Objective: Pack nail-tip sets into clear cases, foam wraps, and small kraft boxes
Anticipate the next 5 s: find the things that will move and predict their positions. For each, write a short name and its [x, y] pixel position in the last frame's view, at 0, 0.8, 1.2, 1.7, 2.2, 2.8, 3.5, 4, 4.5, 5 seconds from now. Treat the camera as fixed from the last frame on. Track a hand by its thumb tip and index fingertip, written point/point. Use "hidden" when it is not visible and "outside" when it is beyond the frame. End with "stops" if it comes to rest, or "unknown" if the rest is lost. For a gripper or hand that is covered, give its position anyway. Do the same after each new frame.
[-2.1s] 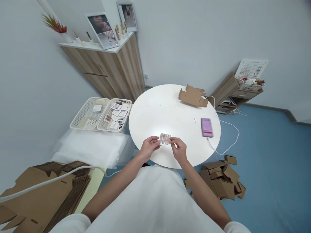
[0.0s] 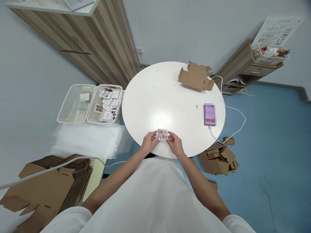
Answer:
card of pink-brown nail tips: [162, 135] [135, 126] [134, 123] [132, 111] stops
left hand: [160, 141]/[159, 131] [131, 130]/[132, 123] [130, 131]/[130, 122] [128, 121]/[128, 111] [128, 120]/[128, 110] [128, 121]/[128, 111] [128, 128]/[126, 119] [121, 146]/[121, 141] [86, 158]/[87, 152] [69, 143]/[71, 138]
right hand: [167, 140]/[168, 132] [139, 132]/[139, 123] [134, 133]/[140, 123] [131, 121]/[136, 112] [132, 122]/[136, 112] [132, 122]/[136, 112] [133, 131]/[137, 119] [141, 139]/[140, 135] [110, 140]/[111, 135] [89, 129]/[93, 125]

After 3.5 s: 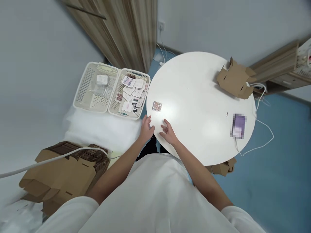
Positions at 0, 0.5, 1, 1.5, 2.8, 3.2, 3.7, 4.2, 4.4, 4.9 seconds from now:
clear hinged plastic case: hidden hidden hidden hidden [97, 99] [88, 120] [129, 162] [184, 164] [202, 164] [216, 163]
left hand: [153, 127]/[151, 116] [147, 147]/[147, 141] [113, 158]/[113, 150] [94, 139]/[94, 132] [93, 101]/[92, 100] [81, 126]/[80, 122] [119, 163]/[124, 148] [179, 164]/[178, 150] [198, 176]/[197, 151] [212, 175]/[218, 154]
right hand: [160, 133]/[164, 119] [170, 144]/[168, 138] [140, 142]/[140, 136] [117, 126]/[119, 121] [104, 102]/[104, 97] [95, 122]/[98, 114] [136, 174]/[140, 156] [194, 170]/[193, 158] [210, 167]/[209, 157] [223, 166]/[222, 158]

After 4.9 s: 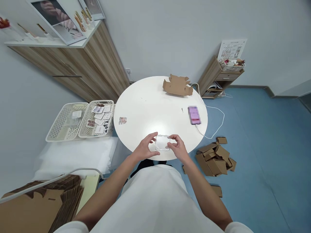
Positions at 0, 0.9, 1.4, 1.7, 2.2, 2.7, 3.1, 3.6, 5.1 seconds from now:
clear hinged plastic case: [163, 142] [153, 137] [160, 133] [163, 131] [164, 128] [165, 131] [164, 130] [163, 129] [162, 133]
left hand: [160, 154]/[160, 135] [148, 148]/[147, 125] [156, 142]/[157, 125] [161, 140]/[160, 124] [161, 136]/[160, 122] [160, 139]/[160, 131] [159, 141]/[159, 133] [159, 139]/[158, 131] [159, 144]/[159, 140]
right hand: [169, 143]/[170, 138] [155, 148]/[156, 137] [163, 143]/[163, 133] [167, 140]/[167, 131] [167, 138]/[168, 128] [171, 129]/[170, 126] [171, 127]/[167, 127] [172, 130]/[169, 129] [167, 144]/[166, 141]

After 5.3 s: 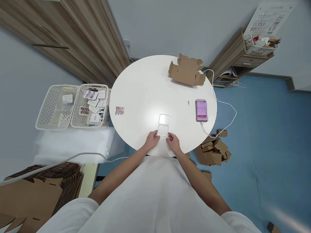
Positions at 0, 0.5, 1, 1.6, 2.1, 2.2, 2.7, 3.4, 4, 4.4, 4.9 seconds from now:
card of pink-brown nail tips: [120, 111] [120, 111] [120, 111] [120, 111] [120, 111] [120, 111] [122, 111] [121, 111] [140, 125] [159, 137] [163, 130]
left hand: [158, 137]/[158, 131] [160, 138]/[158, 131] [159, 141]/[157, 131] [158, 144]/[154, 135] [120, 132]/[118, 124] [115, 126]/[113, 117] [116, 116]/[117, 105] [116, 116]/[118, 107] [136, 132]/[136, 119] [155, 143]/[157, 131] [159, 136]/[161, 126]
right hand: [168, 139]/[168, 133] [166, 140]/[169, 132] [165, 139]/[169, 133] [165, 143]/[170, 133] [142, 132]/[140, 125] [135, 127]/[134, 120] [125, 116]/[125, 107] [125, 116]/[125, 107] [143, 130]/[145, 120] [163, 143]/[163, 131] [167, 136]/[167, 126]

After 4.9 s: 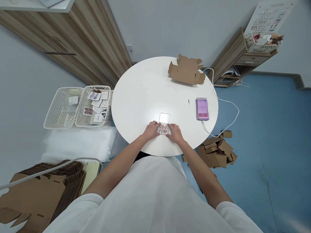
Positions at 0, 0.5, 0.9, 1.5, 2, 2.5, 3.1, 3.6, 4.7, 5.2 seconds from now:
card of pink-brown nail tips: [163, 129] [163, 129] [163, 130] [160, 131] [161, 134] [163, 132] [162, 131] [160, 130] [123, 116] [120, 111]
clear hinged plastic case: [164, 124] [164, 125] [163, 125] [160, 126] [161, 129] [162, 132] [162, 131] [160, 130] [123, 116] [120, 110]
left hand: [159, 135]/[162, 125] [159, 135]/[161, 123] [159, 136]/[159, 132] [154, 132]/[153, 130] [155, 135]/[155, 131] [156, 134]/[158, 131] [157, 137]/[157, 134] [152, 137]/[151, 127] [119, 123]/[117, 115] [118, 121]/[114, 112]
right hand: [167, 135]/[167, 125] [167, 136]/[167, 125] [168, 135]/[169, 126] [168, 129]/[167, 125] [167, 126]/[166, 123] [168, 132]/[168, 124] [168, 135]/[168, 131] [163, 133]/[166, 128] [123, 120]/[127, 114] [121, 116]/[125, 110]

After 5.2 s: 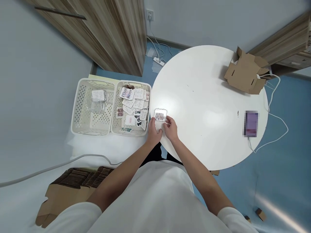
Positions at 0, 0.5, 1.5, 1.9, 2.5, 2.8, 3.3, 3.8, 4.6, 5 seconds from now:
white foam wrap sheet: [103, 151] [103, 151] [103, 151] [103, 151] [102, 152] [101, 156] [100, 157] [101, 161] [130, 153] [177, 150]
left hand: [161, 130]/[155, 118] [161, 131]/[156, 119] [137, 175]/[131, 168] [130, 165]/[123, 156] [115, 165]/[115, 160] [109, 166]/[112, 171] [109, 169]/[112, 170] [117, 167]/[103, 165] [118, 160]/[113, 155] [168, 155]/[164, 145]
right hand: [165, 124]/[167, 116] [165, 126]/[166, 117] [145, 160]/[141, 153] [130, 151]/[124, 143] [119, 165]/[116, 164] [112, 165]/[113, 151] [112, 159]/[115, 156] [112, 157]/[110, 154] [144, 150]/[146, 140] [200, 151]/[200, 145]

